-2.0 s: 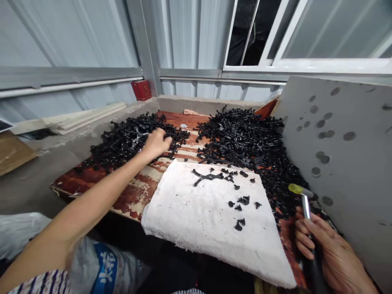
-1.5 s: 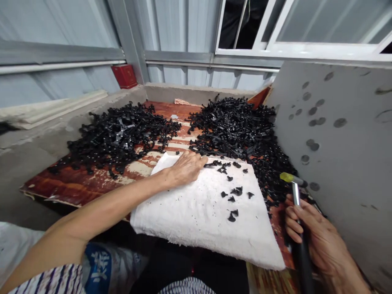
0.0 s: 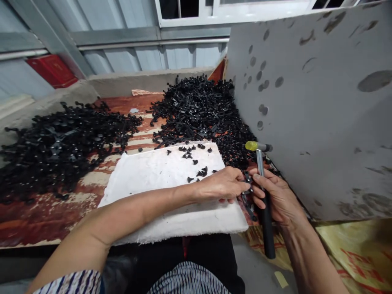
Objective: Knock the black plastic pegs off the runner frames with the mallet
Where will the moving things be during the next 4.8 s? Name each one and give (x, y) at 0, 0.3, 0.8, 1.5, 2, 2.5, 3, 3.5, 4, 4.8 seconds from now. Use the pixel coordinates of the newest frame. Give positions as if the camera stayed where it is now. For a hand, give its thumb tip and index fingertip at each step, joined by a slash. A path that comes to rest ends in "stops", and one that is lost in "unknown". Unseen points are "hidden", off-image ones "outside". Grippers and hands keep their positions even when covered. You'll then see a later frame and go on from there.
mallet with yellow and black head: (264, 194) (262, 195) (263, 196) (260, 193) (258, 191) (257, 190) (257, 190) (258, 190) (258, 191) (232, 185)
black plastic branched runner frame: (247, 192) (243, 194) (178, 157) (170, 157) (170, 160) stops
left hand: (249, 187)/(244, 188) (250, 184)/(242, 188) (184, 147)/(179, 153) (172, 146)/(169, 151) (173, 151)/(169, 158) (172, 151)/(169, 158) (173, 151)/(170, 159) (173, 154)/(171, 160) (174, 153)/(171, 160) (172, 154)/(165, 160)
right hand: (252, 174)/(252, 174) (249, 177)/(248, 176) (250, 174)/(252, 175) (246, 176)/(249, 176) (243, 176)/(249, 175) (242, 176)/(248, 177) (242, 175)/(248, 177) (243, 175)/(248, 176) (243, 175)/(248, 177) (220, 179)/(221, 165)

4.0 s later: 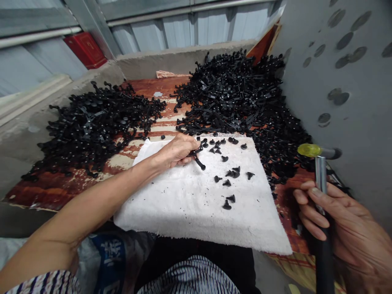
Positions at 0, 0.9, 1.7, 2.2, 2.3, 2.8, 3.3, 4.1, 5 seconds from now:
mallet with yellow and black head: (322, 214) (282, 199) (238, 162) (242, 161) (251, 153) (250, 156) (232, 163) (232, 170) (268, 177)
black plastic branched runner frame: (196, 154) (193, 154) (191, 153) (192, 153) (192, 153) (191, 155) (198, 169) (194, 150) (198, 139)
left hand: (199, 145)/(197, 153) (198, 146)/(191, 152) (198, 145)/(188, 150) (198, 145)/(189, 151) (198, 146)/(189, 151) (198, 146)/(188, 150) (206, 164)/(193, 170) (202, 147)/(196, 146) (205, 138)/(197, 134)
right hand: (300, 187)/(301, 189) (265, 188)/(263, 168) (233, 151)/(216, 128) (234, 149)/(218, 128) (235, 148)/(219, 126) (234, 153)/(218, 130) (208, 147)/(212, 145) (213, 147)/(221, 149) (257, 168)/(256, 170)

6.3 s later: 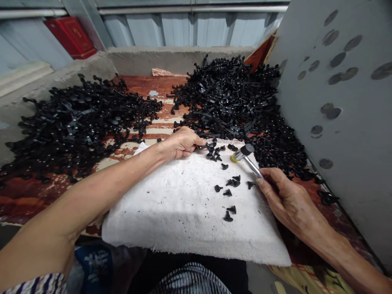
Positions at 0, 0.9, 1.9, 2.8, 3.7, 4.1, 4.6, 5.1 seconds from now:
mallet with yellow and black head: (269, 188) (269, 187) (258, 166) (257, 168) (279, 201) stops
black plastic branched runner frame: (200, 146) (200, 146) (198, 147) (197, 147) (211, 158) stops
left hand: (205, 143)/(200, 141) (206, 145)/(200, 139) (206, 147)/(201, 139) (204, 146)/(200, 143) (218, 154)/(208, 157) (215, 153)/(206, 157) stops
right hand: (260, 179)/(258, 180) (259, 180)/(257, 180) (247, 157)/(231, 134) (244, 159)/(229, 138) (258, 177)/(258, 175) stops

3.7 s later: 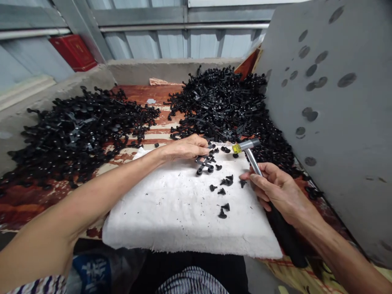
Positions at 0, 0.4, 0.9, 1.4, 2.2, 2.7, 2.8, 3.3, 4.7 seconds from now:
mallet with yellow and black head: (268, 196) (267, 195) (266, 195) (266, 195) (260, 170) (252, 174) (246, 174) (252, 178) (265, 187)
black plastic branched runner frame: (205, 159) (204, 159) (204, 158) (204, 158) (203, 158) (202, 158) (203, 158) (216, 161) (207, 155)
left hand: (211, 156)/(203, 159) (209, 155)/(201, 159) (209, 155)/(201, 159) (207, 154)/(201, 156) (206, 154)/(198, 156) (206, 155)/(200, 158) (205, 155)/(198, 157) (212, 148)/(202, 157) (212, 150)/(208, 155)
right hand: (247, 175)/(249, 173) (248, 175)/(248, 173) (247, 174)/(247, 173) (247, 174)/(247, 174) (243, 160)/(231, 135) (238, 166)/(225, 145) (237, 166)/(223, 148) (229, 157)/(237, 162) (248, 169)/(253, 178)

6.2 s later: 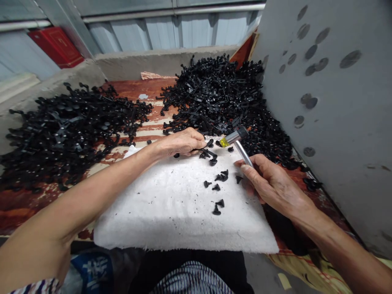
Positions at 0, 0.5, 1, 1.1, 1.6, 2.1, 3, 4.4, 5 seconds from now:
mallet with yellow and black head: (258, 182) (247, 164) (260, 158) (249, 162) (248, 169) (277, 189) (284, 187) (261, 202) (281, 205)
black plastic branched runner frame: hidden hidden hidden hidden hidden hidden (169, 119) (226, 181) (222, 155)
left hand: (208, 148)/(195, 151) (206, 148)/(195, 149) (203, 148)/(194, 150) (203, 149)/(194, 151) (202, 148)/(195, 152) (142, 112)/(144, 115) (161, 120)/(169, 117) (226, 180)/(230, 188) (224, 152)/(219, 152)
right hand: (242, 166)/(244, 172) (240, 152)/(226, 132) (241, 145)/(230, 122) (238, 149)/(225, 129) (234, 154)/(223, 141) (259, 160)/(264, 161) (271, 169)/(266, 163) (241, 170)/(247, 180) (268, 168)/(271, 176)

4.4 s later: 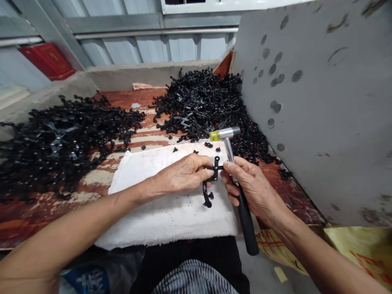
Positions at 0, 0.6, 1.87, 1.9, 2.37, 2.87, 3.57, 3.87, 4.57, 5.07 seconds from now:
mallet with yellow and black head: (238, 186) (256, 189) (254, 189) (254, 189) (253, 189) (256, 178) (259, 162) (258, 165) (266, 181) (257, 200)
black plastic branched runner frame: (211, 174) (209, 155) (211, 155) (211, 155) (211, 156) (210, 155) (208, 152) (208, 152) (188, 146) (171, 159)
left hand: (212, 173)/(216, 180) (211, 152)/(206, 152) (212, 151)/(209, 152) (212, 150)/(209, 152) (212, 151)/(209, 152) (209, 151)/(208, 154) (207, 150)/(206, 152) (207, 151)/(205, 152) (198, 143)/(196, 145) (179, 155)/(177, 157)
right hand: (221, 163)/(228, 171) (243, 161)/(248, 168) (242, 163)/(247, 171) stops

